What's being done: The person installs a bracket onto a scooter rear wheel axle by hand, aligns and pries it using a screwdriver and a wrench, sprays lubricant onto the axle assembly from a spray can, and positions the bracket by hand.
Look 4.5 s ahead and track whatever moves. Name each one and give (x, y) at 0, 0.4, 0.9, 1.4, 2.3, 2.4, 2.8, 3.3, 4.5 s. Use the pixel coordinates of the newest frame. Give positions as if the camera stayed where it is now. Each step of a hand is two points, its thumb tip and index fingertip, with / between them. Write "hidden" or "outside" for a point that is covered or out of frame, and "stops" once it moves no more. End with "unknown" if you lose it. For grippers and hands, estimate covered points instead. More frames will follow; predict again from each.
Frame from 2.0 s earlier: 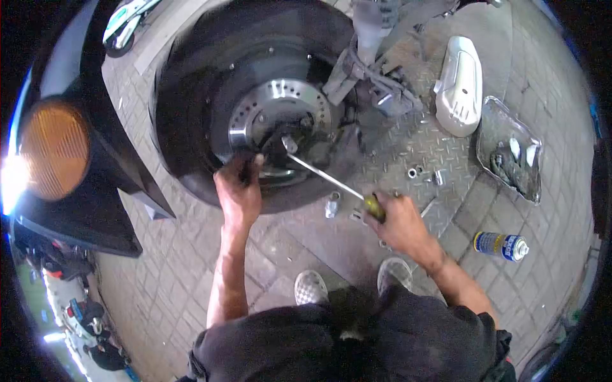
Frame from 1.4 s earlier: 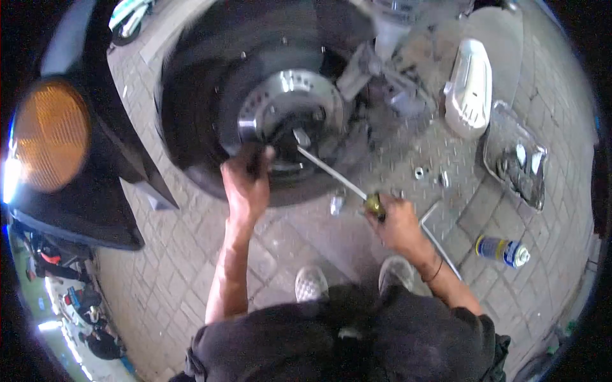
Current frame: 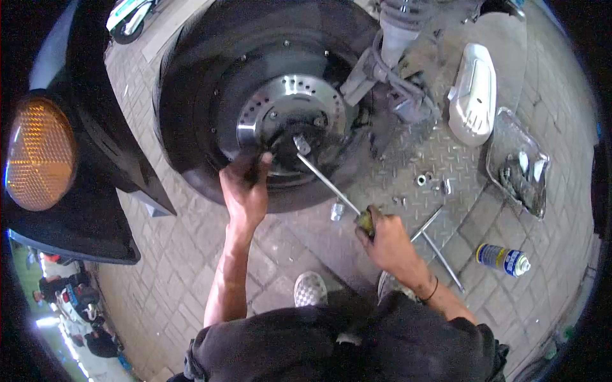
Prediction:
yellow-handled screwdriver: (342, 197) (336, 199) (335, 199) (329, 197) (325, 200) (331, 203) (330, 199) (351, 196) (376, 182)
left hand: (270, 150)/(266, 154) (267, 153)/(264, 157) (270, 154)/(266, 155) (270, 155)/(267, 159) (265, 157)/(265, 156) (263, 158)/(263, 159) (268, 154)/(267, 153) (270, 164)/(267, 159) (279, 177)/(280, 167)
right hand: (357, 231)/(366, 209) (350, 230)/(359, 218) (346, 230)/(355, 209) (344, 226)/(352, 210) (345, 229)/(349, 215) (352, 234)/(357, 219) (352, 235)/(360, 220) (355, 224)/(366, 221) (369, 210)/(381, 212)

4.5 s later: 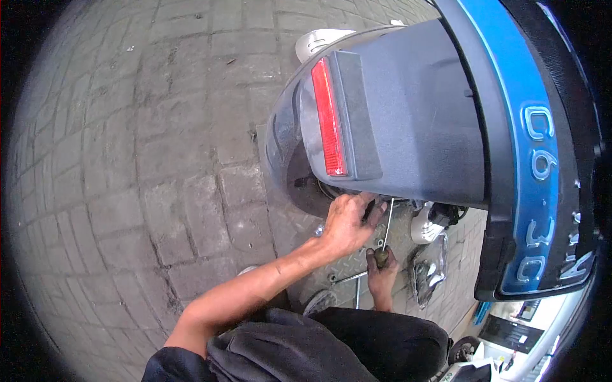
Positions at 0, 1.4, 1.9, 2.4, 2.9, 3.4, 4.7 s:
yellow-handled screwdriver: (386, 237) (376, 242) (365, 251) (365, 235) (366, 234) (365, 234) (363, 230)
black metal bracket: hidden (395, 190) (403, 194) (410, 197) (409, 194) (403, 190) (403, 184)
left hand: (382, 207)/(380, 195) (382, 200)/(375, 197) (367, 208)/(371, 193) (407, 186)/(399, 179) (404, 186)/(395, 181) (396, 183)/(388, 179) (400, 187)/(383, 186)
right hand: (369, 251)/(374, 257) (354, 257)/(358, 258) (353, 254)/(356, 263) (355, 254)/(358, 255) (360, 252)/(362, 252) (358, 254)/(360, 255) (356, 262)/(356, 260)

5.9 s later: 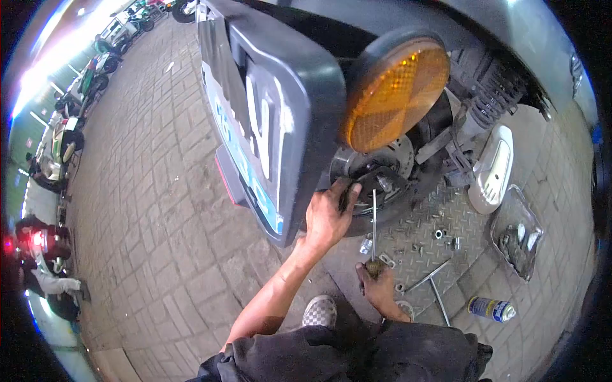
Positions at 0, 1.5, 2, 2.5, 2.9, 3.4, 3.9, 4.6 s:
left hand: (357, 187)/(349, 189) (354, 185)/(343, 191) (355, 187)/(348, 191) (361, 185)/(353, 186) (383, 187)/(390, 160) (379, 182)/(363, 147) (386, 192)/(376, 163) (371, 180)/(367, 140)
right hand: (359, 267)/(365, 275) (368, 267)/(375, 267) (369, 266)/(374, 263) (373, 264)/(378, 259) (376, 269)/(379, 263) (372, 272)/(374, 259) (377, 269)/(376, 254) (383, 278)/(383, 268)

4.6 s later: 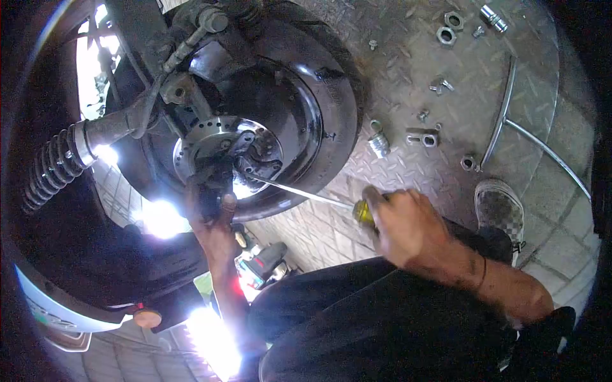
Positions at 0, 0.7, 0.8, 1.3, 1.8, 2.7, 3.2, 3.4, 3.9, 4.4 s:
yellow-handled screwdriver: (331, 202) (326, 183) (324, 179) (316, 182) (316, 178) (319, 181) (314, 182) (311, 186) (346, 177) (325, 206)
metal T-handle wrench: (541, 146) (541, 146) (541, 146) (541, 146) (541, 146) (541, 146) (541, 146) (541, 146) (541, 146) (538, 131)
left hand: (226, 191)/(192, 176) (230, 198)/(208, 183) (230, 196)/(206, 187) (234, 198)/(212, 185) (232, 197)/(216, 189) (231, 195)/(207, 191) (258, 218)/(234, 210) (350, 222)/(336, 192) (369, 204)/(381, 180) (346, 230)/(349, 227)
right hand: (370, 227)/(370, 204) (383, 194)/(376, 179) (377, 186)/(367, 171) (364, 192)/(362, 182) (356, 181)/(358, 177) (371, 196)/(371, 180) (357, 202)/(353, 160) (345, 201)/(345, 144) (537, 176)/(557, 148) (554, 152)/(558, 126)

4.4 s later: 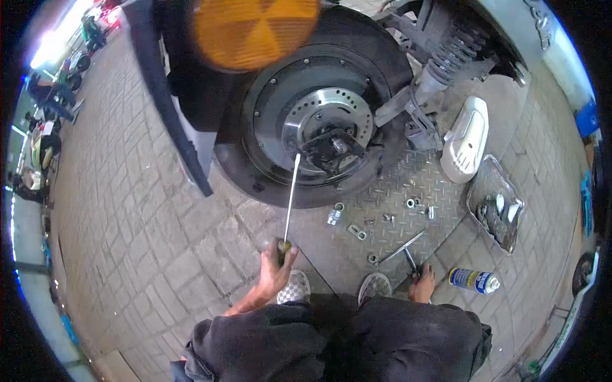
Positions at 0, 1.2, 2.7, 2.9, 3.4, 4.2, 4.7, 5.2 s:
yellow-handled screwdriver: (288, 220) (315, 169) (313, 172) (313, 172) (316, 172) (311, 195) stops
metal T-handle wrench: (412, 264) (414, 262) (400, 171) (403, 175) (394, 170) (377, 170) (375, 173) (385, 163)
left hand: (295, 247)/(287, 248) (319, 198)/(306, 197) (317, 197)/(307, 195) (316, 198)/(308, 198) (322, 196)/(311, 197) (320, 190)/(319, 201) (321, 194)/(320, 199) (320, 187)/(319, 197)
right hand: (416, 276)/(425, 264) (416, 282)/(425, 280) (415, 196)/(405, 181) (414, 206)/(400, 194) (411, 203)/(407, 193) (390, 202)/(395, 198) (388, 205)/(387, 207) (404, 195)/(406, 196)

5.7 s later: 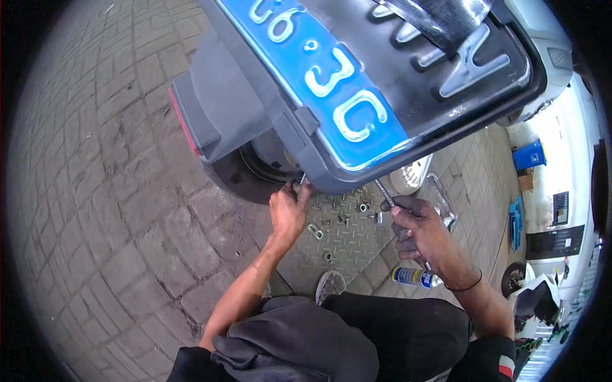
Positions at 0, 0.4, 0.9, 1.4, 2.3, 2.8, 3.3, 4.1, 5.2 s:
yellow-handled screwdriver: (302, 180) (309, 179) (293, 217) (278, 252) (327, 257) stops
metal T-handle wrench: (385, 193) (355, 207) (389, 216) (368, 256) (396, 233) (378, 242) (388, 240) (378, 216) (366, 216)
left hand: (310, 184)/(296, 186) (313, 188)/(299, 191) (302, 198)/(285, 193) (274, 267)/(258, 268) (314, 147)/(309, 142) (307, 152)/(296, 149) (319, 147)/(309, 145) (320, 147)/(312, 143) (315, 152)/(308, 147)
right hand: (392, 207)/(384, 210) (346, 230)/(352, 224) (389, 256)/(387, 255) (370, 281)/(373, 276) (351, 162)/(353, 158) (368, 252)/(378, 242) (383, 261)/(379, 260) (360, 240)/(351, 234) (349, 243)/(338, 238)

